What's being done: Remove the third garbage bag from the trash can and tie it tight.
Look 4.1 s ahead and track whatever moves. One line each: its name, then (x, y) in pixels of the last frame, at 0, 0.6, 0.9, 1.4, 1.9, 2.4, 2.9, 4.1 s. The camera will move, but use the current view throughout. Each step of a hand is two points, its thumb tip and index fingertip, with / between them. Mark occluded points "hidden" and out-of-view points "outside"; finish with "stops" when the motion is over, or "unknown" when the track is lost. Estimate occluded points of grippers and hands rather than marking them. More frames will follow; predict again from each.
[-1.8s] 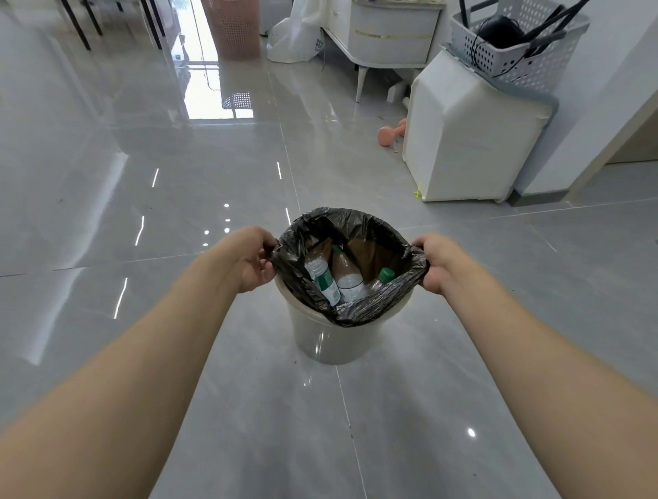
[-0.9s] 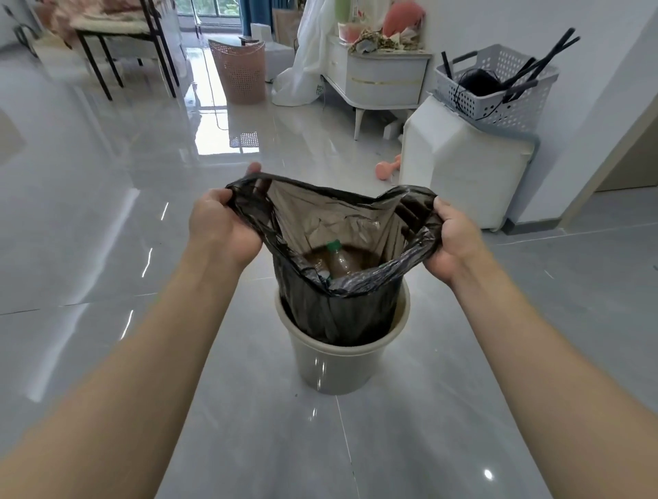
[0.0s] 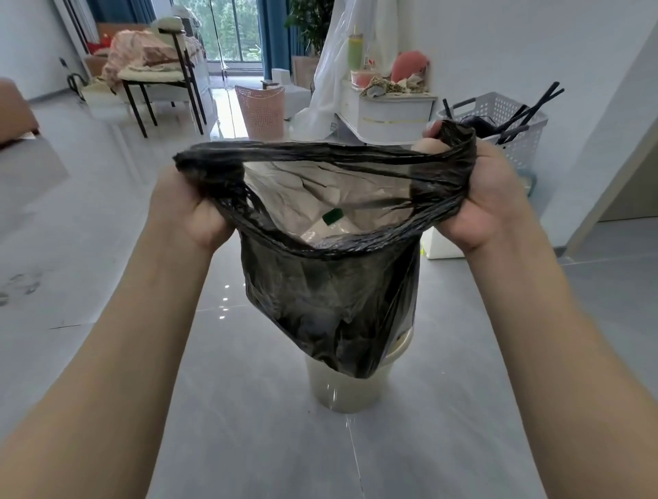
black garbage bag with bottles: (331, 257) (192, 311) (189, 382) (193, 411) (179, 451) (179, 456) (180, 476) (202, 434)
left hand: (232, 148)/(264, 136) (91, 138)/(69, 137) (98, 289)/(82, 289) (13, 413)/(33, 395) (146, 461)/(114, 413) (125, 447)/(130, 448) outside (176, 496)/(183, 498)
right hand: (434, 131)/(430, 127) (235, 123)/(222, 130) (218, 268)/(207, 276) (267, 304)/(267, 310) (215, 423)/(186, 367) (181, 395)/(188, 387) (202, 437)/(236, 398) (227, 374)/(233, 389)

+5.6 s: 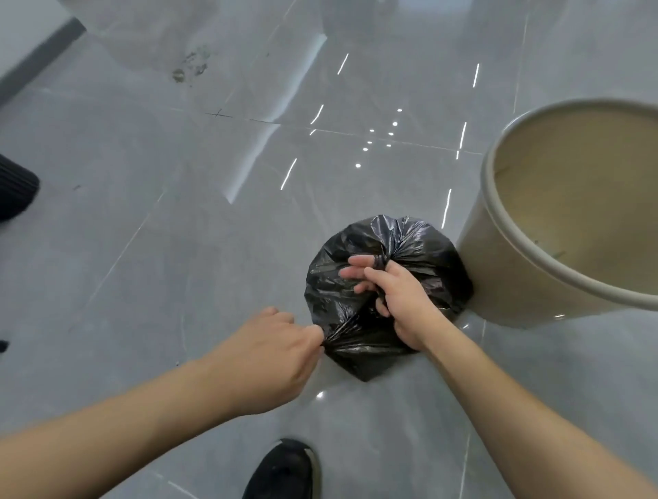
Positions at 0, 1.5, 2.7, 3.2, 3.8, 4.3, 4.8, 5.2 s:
black garbage bag with bottles: (378, 295) (363, 302) (321, 281) (304, 305) (311, 307) (313, 282) (306, 287) (311, 287)
left hand: (316, 347)/(295, 356) (323, 251)/(324, 253) (299, 210)/(309, 224) (301, 282)/(302, 252) (291, 258)/(301, 241) (297, 259)/(309, 240) (323, 216)/(320, 247) (317, 236)/(307, 248)
right hand: (366, 271)/(350, 262) (345, 321)/(320, 319) (345, 240)/(341, 248) (319, 255)/(336, 265) (326, 276)/(339, 278) (331, 265)/(359, 284) (331, 273)/(357, 283) (337, 269)/(356, 284)

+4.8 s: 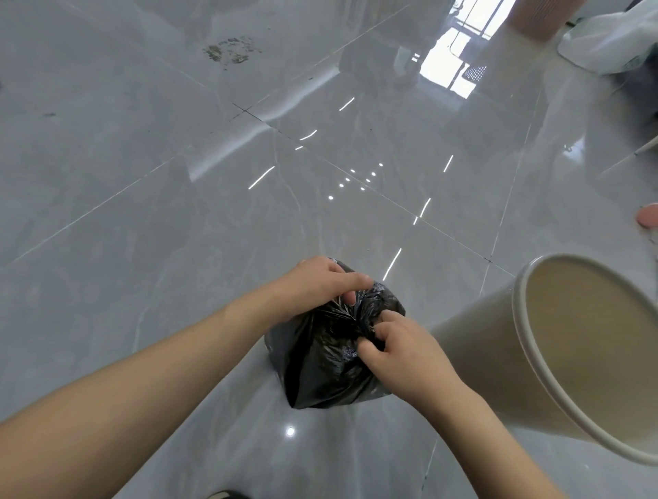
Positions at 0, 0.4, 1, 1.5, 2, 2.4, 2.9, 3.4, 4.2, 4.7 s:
black garbage bag with bottles: (331, 342) (331, 341) (339, 336) (340, 335) (346, 341) (346, 338) (343, 338) (352, 337) (348, 343) (347, 342)
left hand: (375, 280)/(351, 303) (352, 292)/(339, 300) (354, 268)/(352, 283) (353, 286)/(348, 294) (338, 303)/(338, 303) (335, 292)/(336, 292) (334, 290)/(336, 290) (348, 324)/(351, 313) (335, 295)/(334, 295) (338, 339)/(321, 350)
right hand: (359, 334)/(387, 356) (363, 331)/(376, 352) (386, 341)/(386, 344) (383, 322)/(389, 344) (376, 331)/(393, 333) (377, 328)/(372, 321) (368, 317)/(356, 331) (374, 310)/(358, 320) (402, 341)/(392, 322) (392, 328)/(386, 317)

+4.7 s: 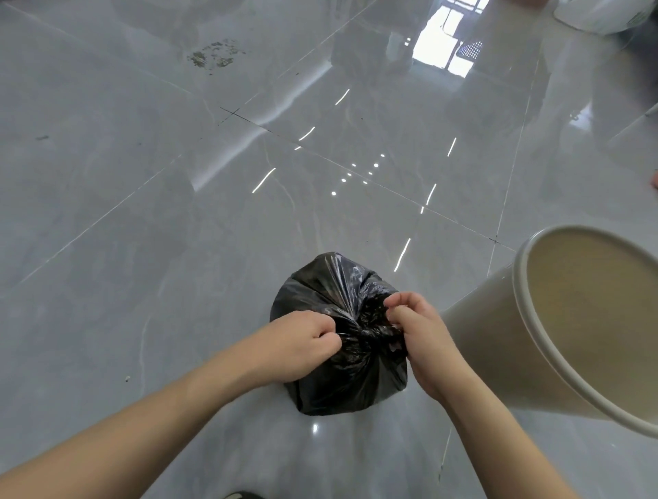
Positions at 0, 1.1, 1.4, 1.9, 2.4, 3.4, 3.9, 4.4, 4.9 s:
black garbage bag with bottles: (344, 335) (341, 354) (325, 372) (335, 362) (357, 353) (355, 354) (339, 352) (349, 361) (361, 374)
left hand: (334, 333)/(317, 345) (320, 290)/(309, 307) (315, 314)/(300, 316) (309, 323)/(299, 331) (331, 336)/(312, 342) (339, 312)/(335, 316) (338, 304)/(335, 309) (357, 287)/(361, 301) (367, 308)/(366, 326)
right hand: (391, 317)/(383, 307) (388, 327)/(403, 341) (375, 328)/(394, 324) (384, 361)/(393, 360) (411, 322)/(404, 324) (367, 340)/(365, 356) (362, 351)/(372, 356) (390, 326)/(384, 340) (399, 335)/(391, 325)

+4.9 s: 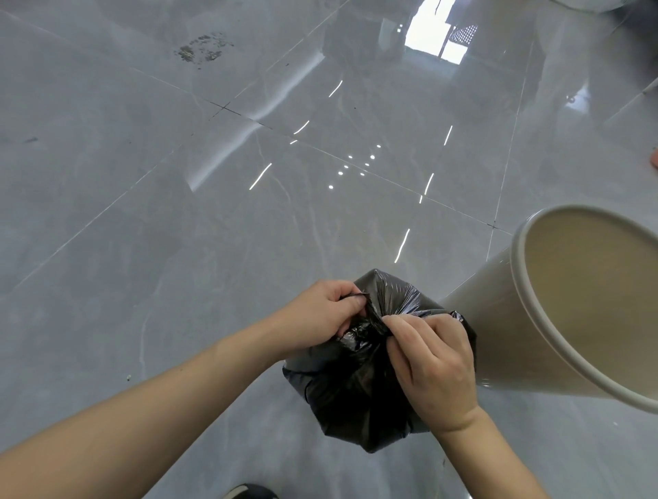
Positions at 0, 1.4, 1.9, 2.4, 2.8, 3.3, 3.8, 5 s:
left hand: (364, 296)/(363, 315) (333, 319)/(337, 308) (331, 321)/(340, 307) (355, 327)/(359, 321) (340, 317)/(347, 315) (345, 317)/(352, 318) (373, 325)/(361, 327) (317, 298)/(305, 317)
right hand: (397, 323)/(388, 312) (393, 354)/(375, 321) (392, 328)/(383, 320) (402, 330)/(387, 316) (402, 329)/(398, 320) (405, 307)/(411, 343) (377, 326)/(384, 340) (402, 336)/(401, 346)

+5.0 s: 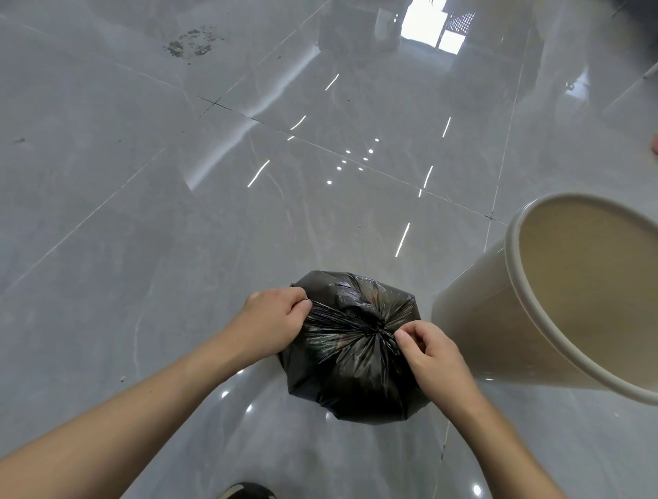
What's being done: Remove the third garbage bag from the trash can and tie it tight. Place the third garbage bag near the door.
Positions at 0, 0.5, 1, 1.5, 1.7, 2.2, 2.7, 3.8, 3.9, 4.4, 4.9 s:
black garbage bag with bottles: (355, 348) (352, 349) (359, 348) (360, 339) (351, 328) hidden hidden hidden hidden hidden hidden
left hand: (308, 295)/(297, 314) (317, 300)/(304, 319) (340, 324)/(337, 318) (342, 308)/(335, 315) (329, 294)/(322, 305) unknown
right hand: (397, 331)/(395, 341) (387, 345)/(388, 345) (392, 336)/(388, 336) (389, 311)/(384, 317) (379, 299)/(373, 306) unknown

